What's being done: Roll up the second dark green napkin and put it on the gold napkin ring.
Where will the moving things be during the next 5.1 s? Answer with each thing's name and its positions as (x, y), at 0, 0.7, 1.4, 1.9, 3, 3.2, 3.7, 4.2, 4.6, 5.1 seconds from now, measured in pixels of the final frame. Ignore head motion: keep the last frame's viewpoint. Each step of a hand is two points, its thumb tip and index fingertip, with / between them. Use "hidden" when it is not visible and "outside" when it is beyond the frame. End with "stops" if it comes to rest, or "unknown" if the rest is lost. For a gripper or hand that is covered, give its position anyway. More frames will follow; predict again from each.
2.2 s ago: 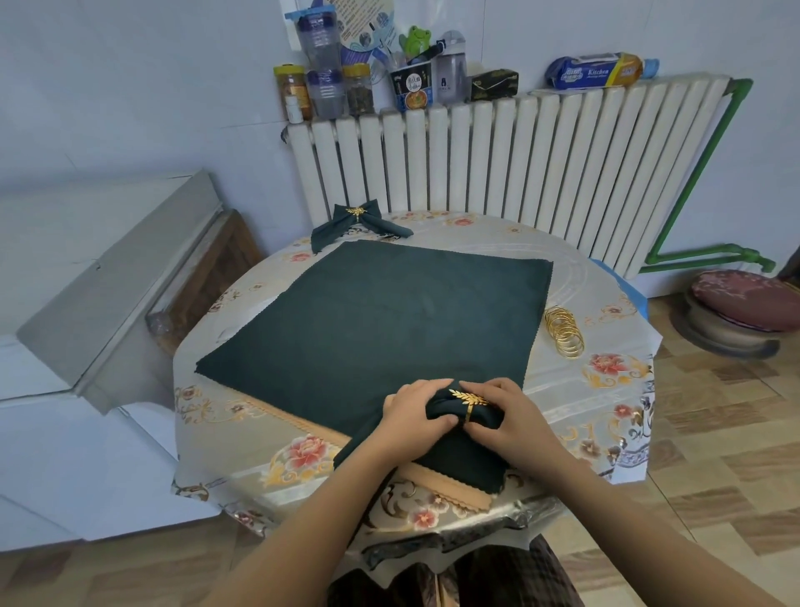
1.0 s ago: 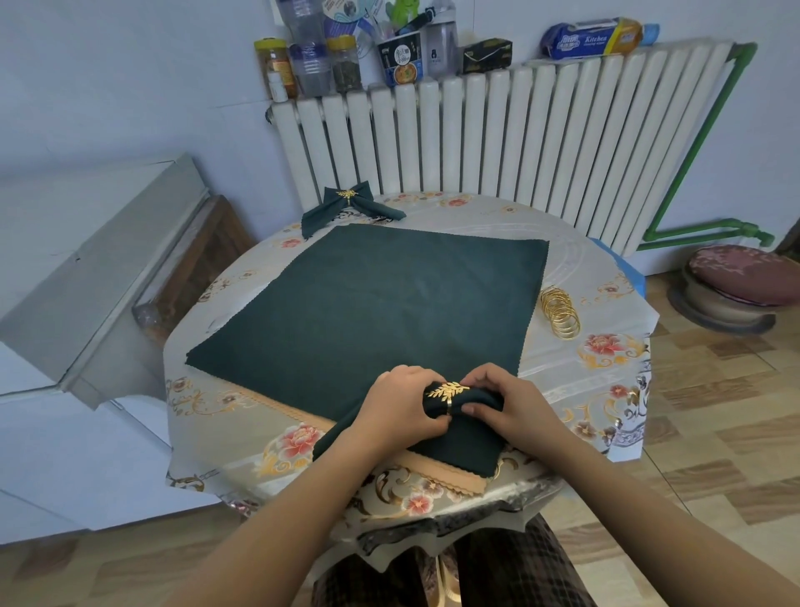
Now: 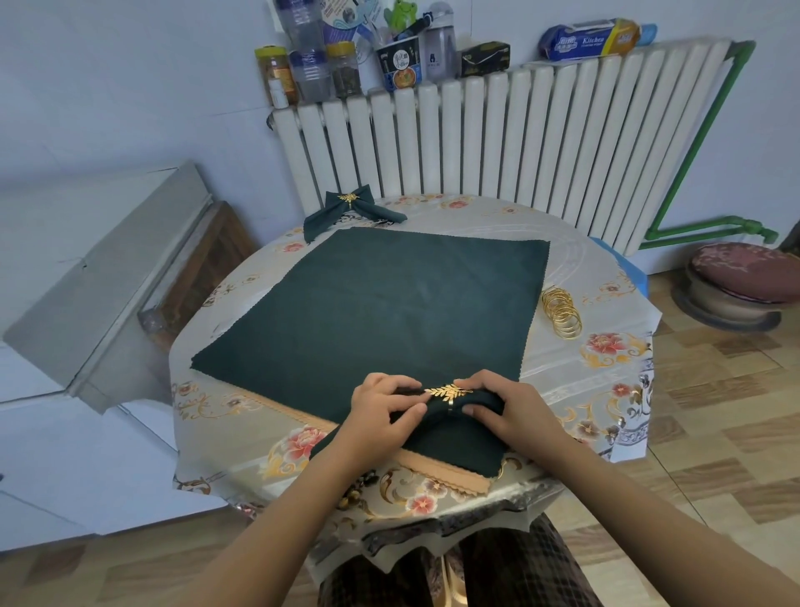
dark green cloth napkin: (448, 404) (452, 403) (428, 402) (422, 407) (433, 407) (429, 408) (412, 409) (416, 411) (428, 407) (422, 403)
gold leaf napkin ring: (449, 393) (441, 393) (423, 391) (420, 396) (425, 400) (421, 400) (417, 401) (418, 399) stops
left hand: (424, 400)/(433, 391) (447, 409)/(451, 381) (405, 404)/(400, 381) (408, 402)/(408, 391) (431, 414)/(434, 378) (430, 412)/(416, 359) (389, 411)/(386, 409) (423, 421)/(400, 436) (424, 396)/(425, 367) (371, 382)/(365, 390)
right hand: (464, 408)/(453, 387) (465, 407)/(453, 386) (456, 407)/(449, 381) (418, 403)/(413, 380) (447, 414)/(439, 376) (443, 414)/(439, 373) (416, 412)/(409, 380) (426, 402)/(431, 360) (455, 415)/(458, 411) (469, 369)/(471, 367)

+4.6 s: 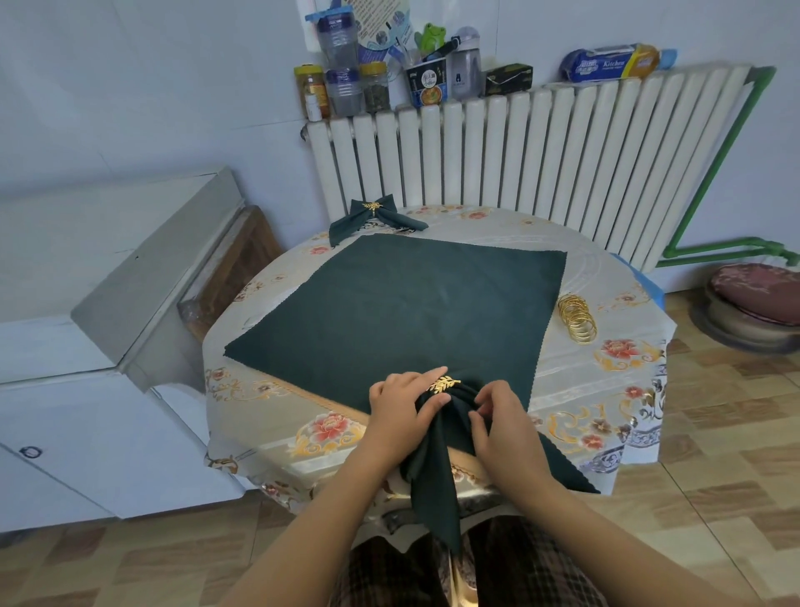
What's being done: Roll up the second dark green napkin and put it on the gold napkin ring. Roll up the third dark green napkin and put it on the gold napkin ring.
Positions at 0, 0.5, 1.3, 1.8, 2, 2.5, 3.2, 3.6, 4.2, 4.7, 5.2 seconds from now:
dark green cloth napkin: (448, 399) (441, 396) (395, 248) (375, 201) (375, 196) (375, 217) stops
gold leaf napkin ring: (444, 384) (438, 386) (394, 240) (374, 195) (374, 190) (374, 212) stops
dark green cloth napkin: (419, 323) (419, 323) (419, 323) (419, 323) (419, 323) (419, 323) (419, 323) (419, 323) (419, 316) (424, 318) (392, 354)
left hand: (445, 388)/(445, 362) (394, 374)/(387, 382) (366, 233)/(361, 231) (364, 208)/(354, 186) (365, 204)/(356, 180) (365, 226)/(356, 204) (381, 243)/(376, 224) (407, 306)/(401, 292) (430, 399)/(415, 361) (388, 359)/(378, 369) (371, 374)/(359, 385)
right hand: (474, 407)/(476, 403) (488, 365)/(489, 364) (426, 227)/(424, 225) (389, 205)/(395, 178) (386, 205)/(396, 172) (394, 217)/(396, 194) (393, 235)/(392, 215) (409, 296)/(404, 278) (466, 415)/(452, 372) (475, 358)/(473, 364) (459, 348)/(473, 364)

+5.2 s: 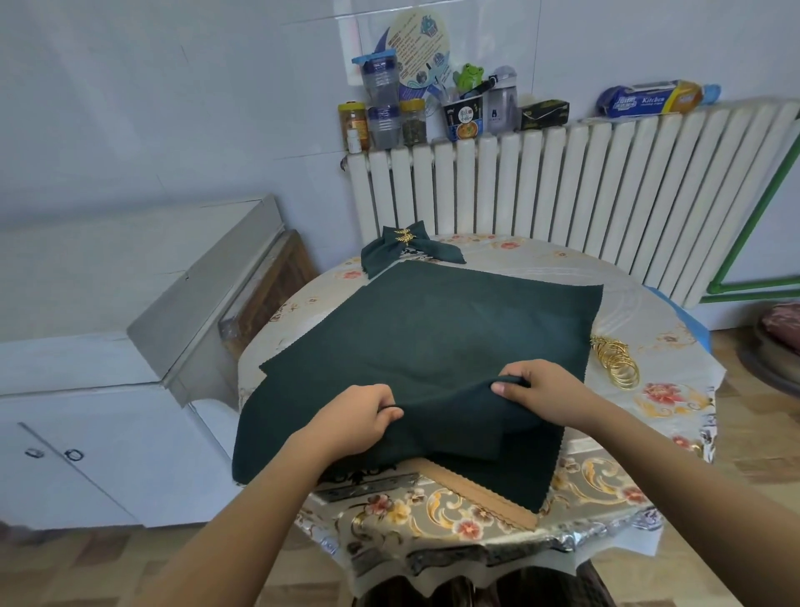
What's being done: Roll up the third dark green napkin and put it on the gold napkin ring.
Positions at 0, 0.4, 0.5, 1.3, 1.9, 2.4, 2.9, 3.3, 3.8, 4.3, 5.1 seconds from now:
dark green cloth napkin: (422, 386) (422, 398) (419, 397) (433, 443) (439, 436) (436, 432) (426, 429) (424, 415) (431, 409) (436, 415) (437, 412)
left hand: (400, 405)/(388, 415) (381, 412)/(368, 421) (373, 394)/(363, 403) (390, 376)/(385, 355) (348, 313)/(348, 319) (336, 312)/(337, 320) (343, 298)/(344, 300) (338, 295)/(337, 294) (390, 302)/(398, 300) (423, 334)/(429, 334) (419, 330)/(425, 329)
right hand: (491, 383)/(504, 400) (460, 381)/(478, 391) (448, 364)/(465, 370) (387, 368)/(389, 356) (390, 308)/(388, 299) (382, 297)/(391, 299) (372, 295)/(381, 295) (418, 299)/(429, 299) (516, 335)/(519, 327) (564, 328)/(564, 330) (515, 326)/(516, 314)

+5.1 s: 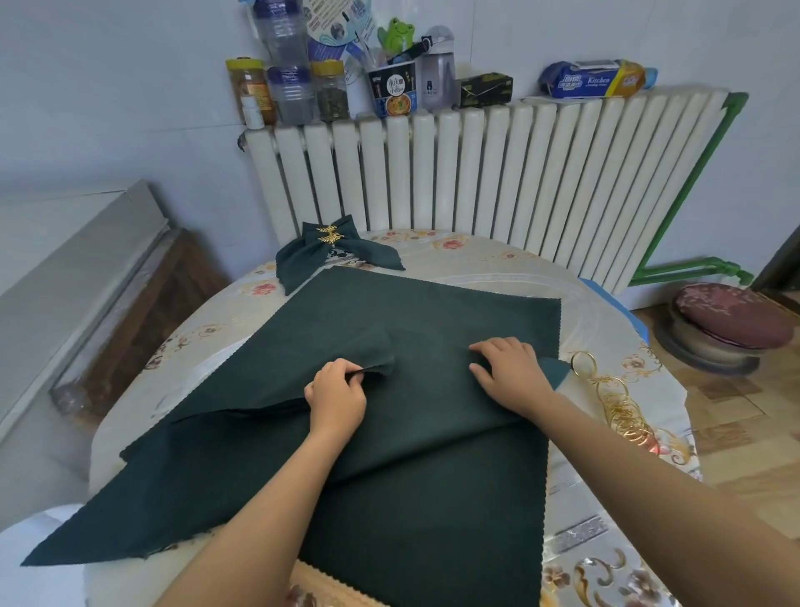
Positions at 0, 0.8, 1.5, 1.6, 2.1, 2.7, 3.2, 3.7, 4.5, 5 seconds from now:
dark green cloth napkin: (381, 426) (356, 405) (348, 409) stops
left hand: (354, 374)/(362, 372) (299, 296)/(301, 295) (309, 333)/(318, 326) (308, 342)/(318, 337) (324, 330)/(316, 329) (328, 342)/(321, 337) (321, 320)/(317, 323) (319, 322)/(321, 316) (323, 346)/(314, 332) (321, 374)/(320, 375)
right hand: (471, 361)/(470, 342) (392, 324)/(393, 314) (370, 314)/(347, 313) (360, 312)/(340, 316) (333, 323)/(330, 312) (327, 330)/(326, 321) (325, 320)/(325, 321) (332, 319)/(332, 313) (337, 334)/(338, 323) (346, 357)/(355, 358)

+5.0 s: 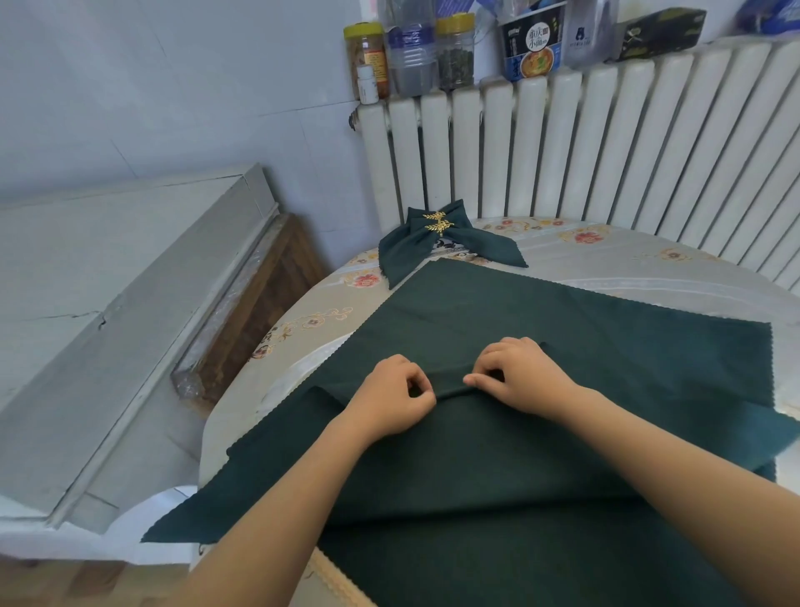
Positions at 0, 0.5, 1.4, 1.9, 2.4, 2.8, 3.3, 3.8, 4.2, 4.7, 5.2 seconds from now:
dark green cloth napkin: (460, 444) (459, 440) (460, 456) (468, 497) (469, 507) (501, 599) outside outside outside outside outside
left hand: (431, 391)/(429, 392) (432, 381)/(422, 369) (426, 426)/(421, 406) (426, 523)/(420, 499) (408, 536)/(407, 538) (408, 599)/outside outside outside outside/(464, 575) outside outside
right hand: (461, 374)/(470, 375) (465, 374)/(471, 356) (485, 410)/(486, 391) (521, 516)/(506, 479) (577, 517)/(538, 504) outside/(561, 603) outside outside outside/(496, 603) outside/(493, 591) outside

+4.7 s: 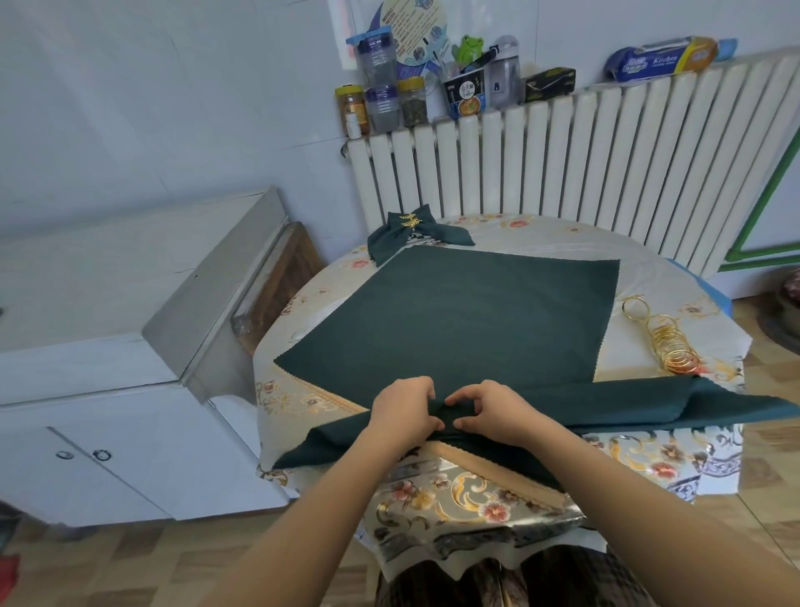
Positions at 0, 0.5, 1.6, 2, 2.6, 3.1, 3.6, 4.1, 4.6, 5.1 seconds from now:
dark green cloth napkin: (456, 415) (472, 425) (473, 426) (490, 425) (511, 425) (508, 433) (514, 446) (497, 438) (490, 443) (492, 418)
left hand: (444, 415)/(432, 396) (473, 443)/(468, 458) (443, 424)/(449, 391) (469, 429)/(476, 393) (479, 433)/(480, 393) (480, 426)/(479, 397) (514, 430)/(472, 427) (464, 413)/(460, 415) (478, 422)/(488, 398) (485, 425)/(490, 382)
right hand: (452, 415)/(441, 395) (445, 425)/(454, 414) (460, 424)/(475, 435) (486, 423)/(478, 403) (531, 408)/(567, 395) (513, 398)/(521, 405) (523, 406)/(507, 392) (509, 410)/(511, 403) (489, 481)/(494, 431) (514, 418)/(499, 403)

